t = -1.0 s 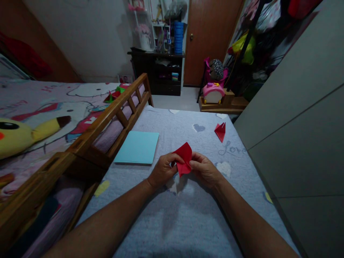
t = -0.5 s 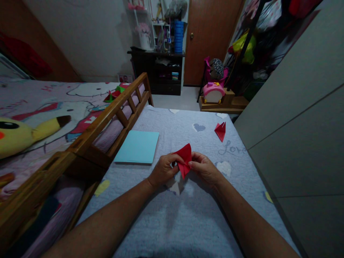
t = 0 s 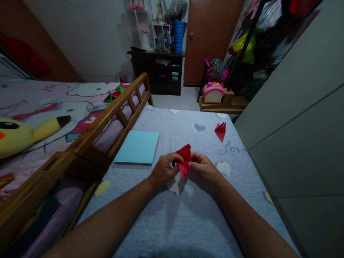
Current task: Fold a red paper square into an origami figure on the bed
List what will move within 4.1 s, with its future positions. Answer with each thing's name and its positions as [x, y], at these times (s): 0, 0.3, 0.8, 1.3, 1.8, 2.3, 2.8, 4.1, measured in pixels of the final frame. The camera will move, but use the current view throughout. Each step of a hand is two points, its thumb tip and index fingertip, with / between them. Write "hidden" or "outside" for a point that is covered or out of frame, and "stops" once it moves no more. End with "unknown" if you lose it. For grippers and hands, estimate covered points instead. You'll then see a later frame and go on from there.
left hand: [181, 165]/[184, 164] [181, 165]/[184, 164] [180, 165]/[185, 164] [182, 166]/[187, 165] [183, 167]/[187, 167] [186, 170]/[188, 171] [189, 170]/[188, 170] [188, 172]/[189, 171]
right hand: [186, 164]/[187, 160] [186, 164]/[187, 161] [186, 164]/[186, 161] [186, 164]/[187, 161] [188, 160]/[188, 161] [192, 156]/[189, 161] [191, 155]/[190, 161] [193, 153]/[191, 159]

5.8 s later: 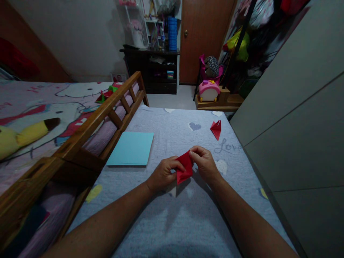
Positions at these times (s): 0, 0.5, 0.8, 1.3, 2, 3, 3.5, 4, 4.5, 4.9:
right hand: [188, 153]/[189, 156] [191, 149]/[192, 157] [187, 155]/[189, 160] [182, 164]/[182, 163] [185, 159]/[188, 162] [185, 158]/[187, 164] [186, 155]/[189, 166] [186, 156]/[189, 167] [185, 156]/[187, 164] [185, 156]/[186, 162]

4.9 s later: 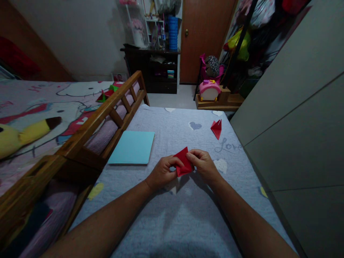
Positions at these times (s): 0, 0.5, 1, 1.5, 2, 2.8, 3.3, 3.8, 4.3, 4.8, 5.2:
partly folded red origami paper: [184, 162] [182, 161] [183, 163] [185, 167] [180, 161] [182, 161] [182, 161] [179, 160] [181, 161] [185, 169] [186, 169]
left hand: [184, 171]/[184, 172] [182, 171]/[183, 171] [182, 171]/[184, 172] [183, 175]/[185, 176] [178, 167]/[183, 167] [182, 170]/[182, 170] [181, 168]/[183, 169] [181, 167]/[182, 167] [181, 169]/[182, 169] [184, 176]/[186, 177] [183, 177]/[186, 178]
right hand: [186, 155]/[186, 161] [185, 158]/[186, 164] [184, 159]/[187, 165] [192, 149]/[193, 154] [182, 160]/[184, 163] [186, 155]/[189, 165] [184, 158]/[187, 162] [184, 162]/[186, 165] [185, 163]/[189, 167] [189, 158]/[191, 161] [194, 150]/[197, 153]

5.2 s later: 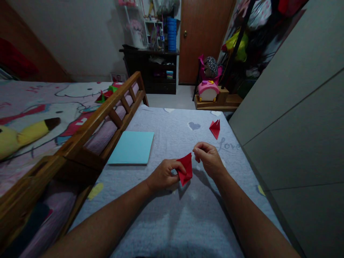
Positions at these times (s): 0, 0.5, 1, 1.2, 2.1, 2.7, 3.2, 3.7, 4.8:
partly folded red origami paper: [185, 168] [178, 157] [176, 152] [181, 152] [182, 154] [181, 156] [184, 163] [187, 169] [187, 169]
left hand: [183, 176]/[185, 177] [174, 160]/[179, 159] [172, 157]/[166, 141] [177, 160]/[167, 141] [176, 153]/[179, 153] [178, 156]/[179, 158] [181, 161]/[181, 163] [185, 166]/[182, 169] [184, 166]/[179, 170]
right hand: [193, 149]/[195, 153] [182, 156]/[181, 156] [178, 167]/[182, 151] [177, 166]/[183, 148] [183, 162]/[181, 150] [183, 163]/[181, 156] [185, 155]/[185, 151] [185, 157]/[185, 158] [181, 161]/[183, 161]

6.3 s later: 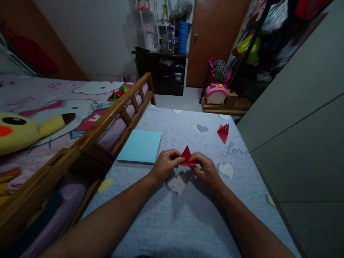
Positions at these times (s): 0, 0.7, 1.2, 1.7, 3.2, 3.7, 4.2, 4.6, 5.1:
partly folded red origami paper: [187, 158] [192, 172] [194, 171] [195, 173] [191, 152] [191, 153] [192, 154] [192, 154] [187, 157]
left hand: [187, 159]/[184, 160] [190, 168]/[187, 166] [189, 167]/[185, 169] [189, 169]/[185, 171] [184, 158]/[184, 159] [185, 158]/[181, 158] [187, 163]/[182, 146] [186, 158]/[184, 161] [188, 160]/[187, 159]
right hand: [191, 165]/[188, 166] [184, 167]/[189, 166] [188, 163]/[191, 165] [189, 162]/[191, 165] [192, 158]/[194, 158] [191, 159]/[193, 158] [192, 159]/[191, 157] [191, 159]/[192, 158] [190, 159]/[191, 161]

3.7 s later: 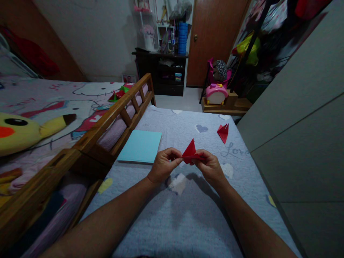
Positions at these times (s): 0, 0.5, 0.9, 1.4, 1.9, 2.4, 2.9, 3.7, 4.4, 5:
left hand: [184, 158]/[181, 158] [187, 163]/[181, 146] [186, 158]/[183, 161] [188, 160]/[187, 159] [186, 156]/[184, 154] [185, 156]/[186, 153] [186, 158]/[187, 154] [187, 158]/[188, 155] [184, 153]/[186, 152] [182, 157]/[181, 149]
right hand: [191, 159]/[193, 158] [192, 159]/[191, 157] [191, 159]/[191, 158] [189, 159]/[191, 161] [194, 154]/[198, 153] [193, 156]/[195, 155] [193, 156]/[195, 155] [192, 159]/[193, 158] [195, 159]/[192, 159] [195, 157]/[193, 156]

